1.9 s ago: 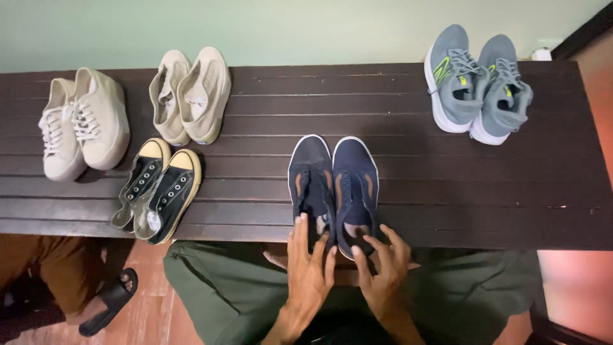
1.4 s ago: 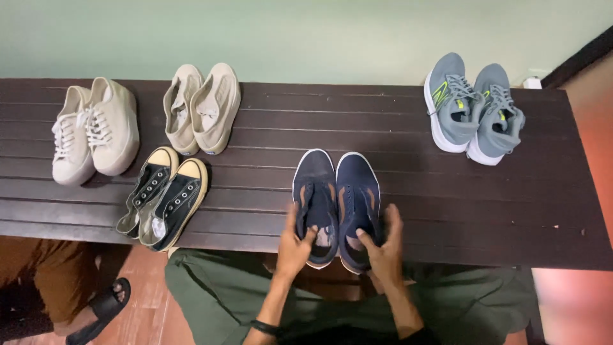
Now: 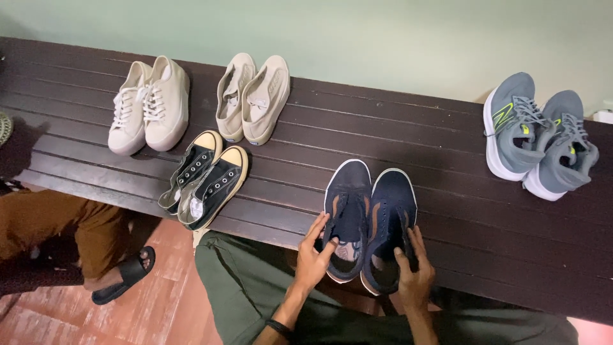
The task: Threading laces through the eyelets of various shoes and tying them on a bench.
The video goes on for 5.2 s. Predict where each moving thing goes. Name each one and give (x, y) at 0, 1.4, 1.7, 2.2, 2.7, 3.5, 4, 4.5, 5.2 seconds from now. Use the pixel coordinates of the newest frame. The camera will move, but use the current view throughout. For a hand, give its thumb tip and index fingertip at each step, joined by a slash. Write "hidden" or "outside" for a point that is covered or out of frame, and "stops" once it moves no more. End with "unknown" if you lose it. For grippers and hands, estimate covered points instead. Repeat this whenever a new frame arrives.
navy sneaker with brown trim: (347, 218) (346, 218) (347, 217) (325, 166) (288, 111) (280, 109) stops
navy sneaker with brown trim: (389, 228) (389, 228) (389, 226) (363, 174) (324, 121) (314, 117) stops
grey running shoe with neon logo: (512, 127) (512, 127) (512, 127) (512, 127) (512, 127) (512, 127) (505, 127) (449, 159) (339, 211)
grey running shoe with neon logo: (561, 146) (561, 146) (561, 146) (561, 146) (561, 146) (561, 146) (560, 141) (494, 172) (384, 223)
grey shoelace: (572, 129) (572, 129) (572, 129) (572, 129) (572, 129) (572, 129) (567, 133) (501, 172) (389, 222)
left hand: (335, 239)/(329, 214) (333, 238)/(329, 215) (337, 243)/(325, 221) (304, 184)/(304, 175) (296, 143)/(264, 117) (320, 208)/(318, 193) (320, 207)/(318, 193) (321, 206)/(318, 193) (317, 212)/(320, 199)
right hand: (398, 250)/(410, 230) (396, 248)/(407, 229) (389, 258)/(411, 236) (369, 202)/(376, 184) (317, 142)/(323, 124) (386, 165)/(393, 155) (503, 157)/(538, 148) (443, 195)/(463, 196) (371, 272)/(375, 256)

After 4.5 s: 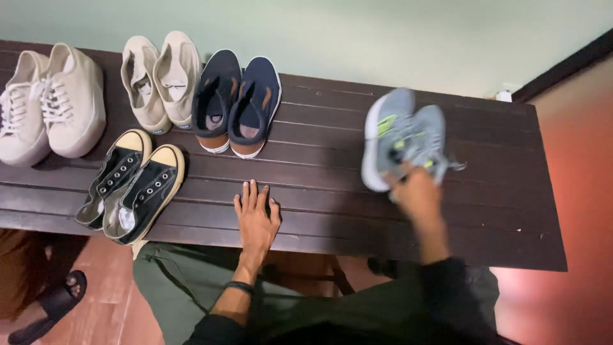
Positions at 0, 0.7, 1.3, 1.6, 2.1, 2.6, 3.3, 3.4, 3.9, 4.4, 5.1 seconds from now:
grey running shoe with neon logo: (387, 140) (290, 202) (291, 196) stops
grey running shoe with neon logo: (424, 149) (339, 210) (339, 211) (341, 211) (340, 208) (339, 207) (338, 204) (337, 210) (338, 197) (339, 202) (333, 208)
grey shoelace: (430, 148) (339, 206) (339, 203) (338, 201) (342, 204) (344, 211) (346, 209) (347, 206) (347, 206) (341, 197) (333, 202)
left hand: (271, 199)/(267, 186) (267, 205)/(270, 192) (328, 231)/(329, 201) (325, 232)/(330, 229) (352, 260)/(334, 266) (356, 268)/(331, 276) outside outside (395, 268)/(411, 240) (344, 244)/(343, 227) (331, 249)/(331, 235)
right hand: (384, 174)/(401, 174) (326, 257)/(328, 240) (342, 238)/(360, 213) (346, 238)/(364, 213) (354, 244)/(355, 226) (359, 237)/(368, 220) (345, 231)/(356, 215) (348, 236)/(357, 215) (348, 236)/(356, 217) (346, 236)/(360, 211) (336, 238)/(349, 215)

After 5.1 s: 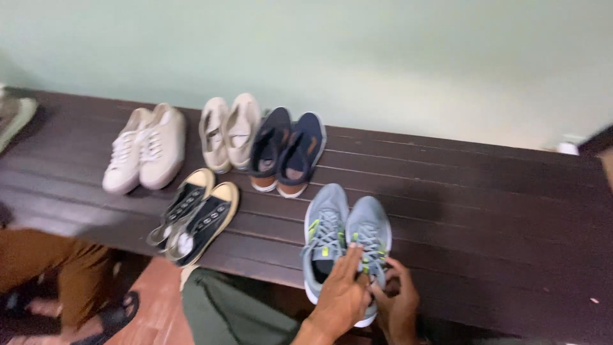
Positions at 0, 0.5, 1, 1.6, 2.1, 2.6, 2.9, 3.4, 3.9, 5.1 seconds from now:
left hand: (365, 293)/(366, 279) (372, 290)/(368, 281) (311, 300)/(308, 302) (352, 264)/(350, 248) (354, 263)/(350, 253) (353, 264)/(352, 253) (352, 267)/(352, 255) (352, 267)/(351, 255) (356, 270)/(352, 259) (370, 280)/(351, 254)
right hand: (371, 284)/(385, 261) (379, 289)/(384, 262) (377, 276)/(388, 257) (367, 264)/(366, 259) (369, 271)/(369, 247) (369, 266)/(370, 260) (409, 248)/(409, 245) (370, 263)/(369, 262) (387, 258)/(388, 249) (377, 274)/(381, 261)

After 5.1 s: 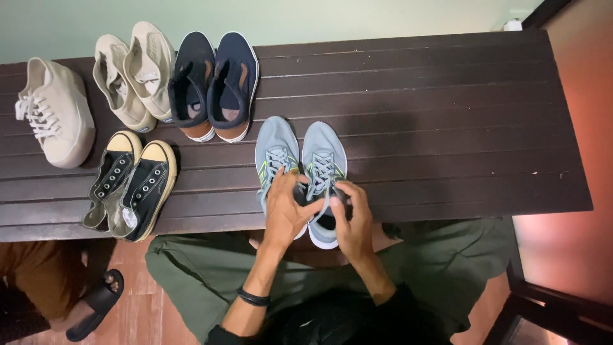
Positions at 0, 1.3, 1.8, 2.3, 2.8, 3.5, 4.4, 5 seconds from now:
left hand: (329, 205)/(307, 184) (314, 204)/(309, 194) (319, 204)/(311, 191) (318, 201)/(303, 207) (313, 195)/(304, 205) (325, 198)/(325, 190) (247, 205)/(253, 239) (260, 213)/(270, 226)
right hand: (333, 199)/(336, 184) (335, 186)/(333, 185) (375, 172)/(370, 168) (323, 195)/(327, 184) (325, 197)/(325, 196) (341, 200)/(344, 193) (352, 203)/(352, 200) (344, 201)/(347, 194)

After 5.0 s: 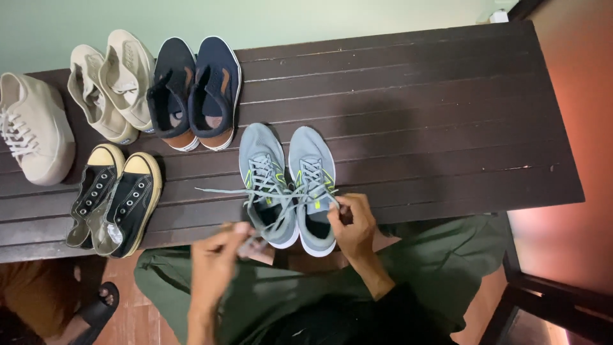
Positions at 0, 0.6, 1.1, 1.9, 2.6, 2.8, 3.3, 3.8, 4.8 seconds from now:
left hand: (246, 226)/(258, 239) (321, 212)/(322, 211) (315, 215)/(301, 201) (295, 203)/(291, 201) (296, 203)/(292, 204) (296, 202)/(291, 206) (296, 202)/(293, 206) (294, 201)/(292, 206) (314, 193)/(315, 189)
right hand: (334, 207)/(337, 200) (345, 202)/(344, 200) (327, 204)/(325, 192) (315, 200)/(309, 182) (319, 200)/(316, 187) (310, 204)/(307, 202) (325, 194)/(325, 186) (358, 189)/(357, 189) (330, 197)/(334, 200)

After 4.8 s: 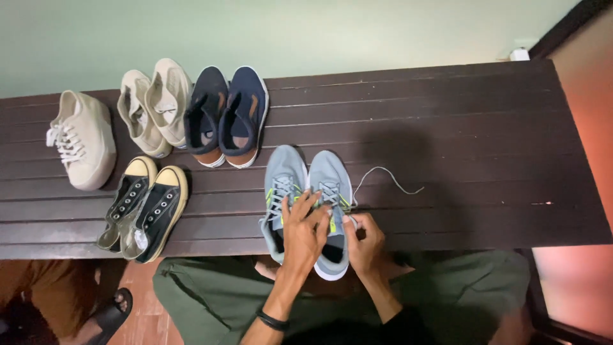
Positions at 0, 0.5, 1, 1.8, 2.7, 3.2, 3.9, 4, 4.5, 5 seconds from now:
grey running shoe with neon logo: (330, 211) (345, 206) (331, 211) (331, 205) (326, 207) (330, 203) (333, 204) (331, 204) (325, 206) (324, 206)
grey shoelace: (331, 197) (347, 198) (333, 205) (327, 199) (323, 194) (326, 192) (328, 191) (328, 191) (324, 191) (324, 192)
left hand: (329, 213)/(330, 209) (359, 278)/(350, 278) (373, 311)/(335, 323) (345, 236)/(337, 224) (311, 217)/(314, 203) (312, 215)/(316, 199) (317, 213)/(319, 202) stops
right hand: (344, 218)/(348, 221) (371, 214)/(370, 221) (356, 216)/(356, 220) (344, 216)/(345, 213) (323, 208)/(320, 202) stops

